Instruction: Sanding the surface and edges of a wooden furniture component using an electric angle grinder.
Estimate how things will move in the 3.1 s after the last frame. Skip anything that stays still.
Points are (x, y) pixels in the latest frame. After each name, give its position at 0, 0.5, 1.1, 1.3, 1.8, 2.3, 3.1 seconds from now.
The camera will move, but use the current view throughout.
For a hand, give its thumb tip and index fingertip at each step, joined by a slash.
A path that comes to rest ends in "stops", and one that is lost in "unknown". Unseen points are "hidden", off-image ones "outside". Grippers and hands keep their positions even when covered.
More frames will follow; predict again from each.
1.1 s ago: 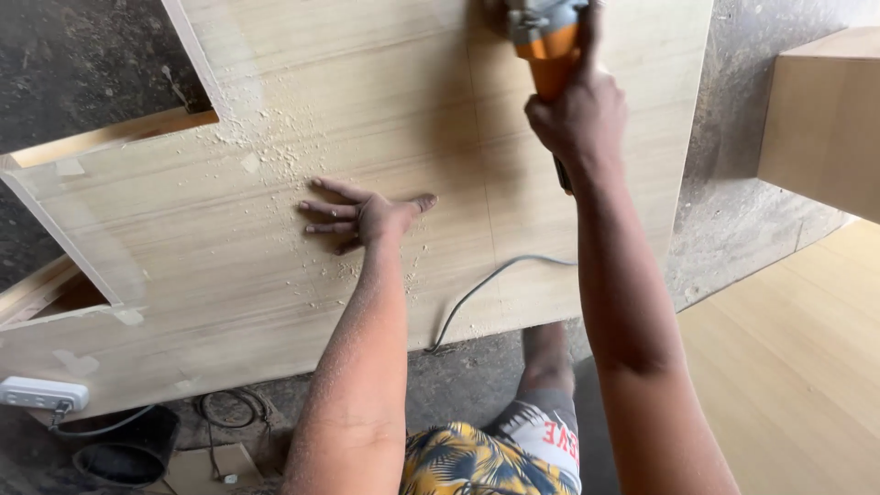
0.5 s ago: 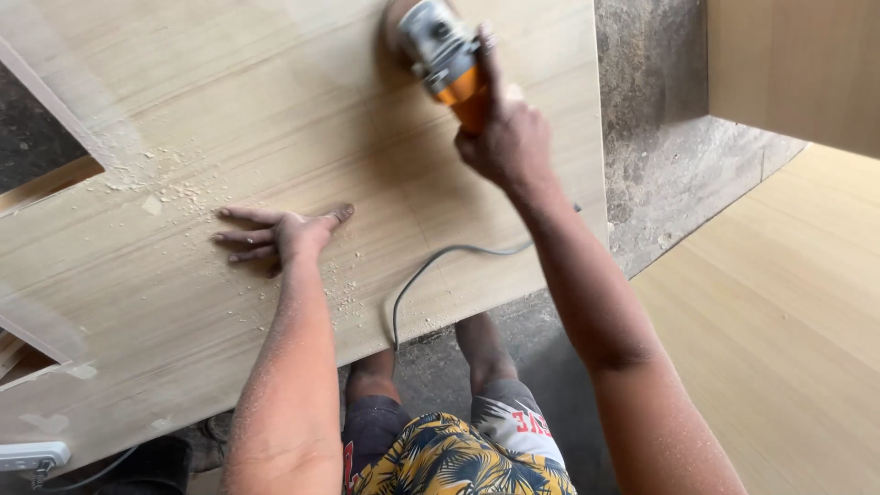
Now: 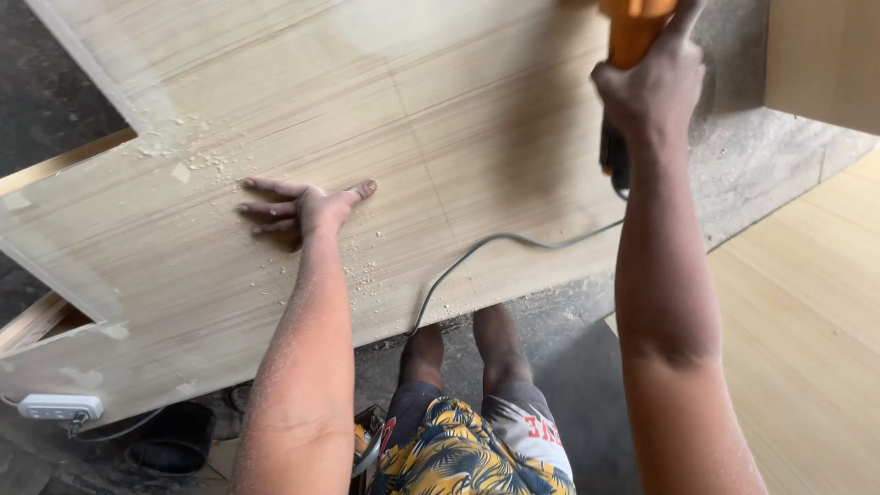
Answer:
orange and grey angle grinder: (637, 16) (470, 106) (514, 113) (622, 92) (521, 123) (513, 151) (640, 163)
left hand: (372, 178)/(244, 189) (379, 179)/(246, 189) (371, 175)/(240, 187) (369, 171)/(243, 185) (376, 185)/(248, 184) (393, 288)/(284, 277) (391, 287)/(284, 280)
right hand: (618, 67)/outside (477, 147)/(500, 60) (513, 156)/(549, 73) (608, 131)/(661, 82) (514, 160)/(546, 133) (516, 186)/(548, 123) (624, 193)/(667, 166)

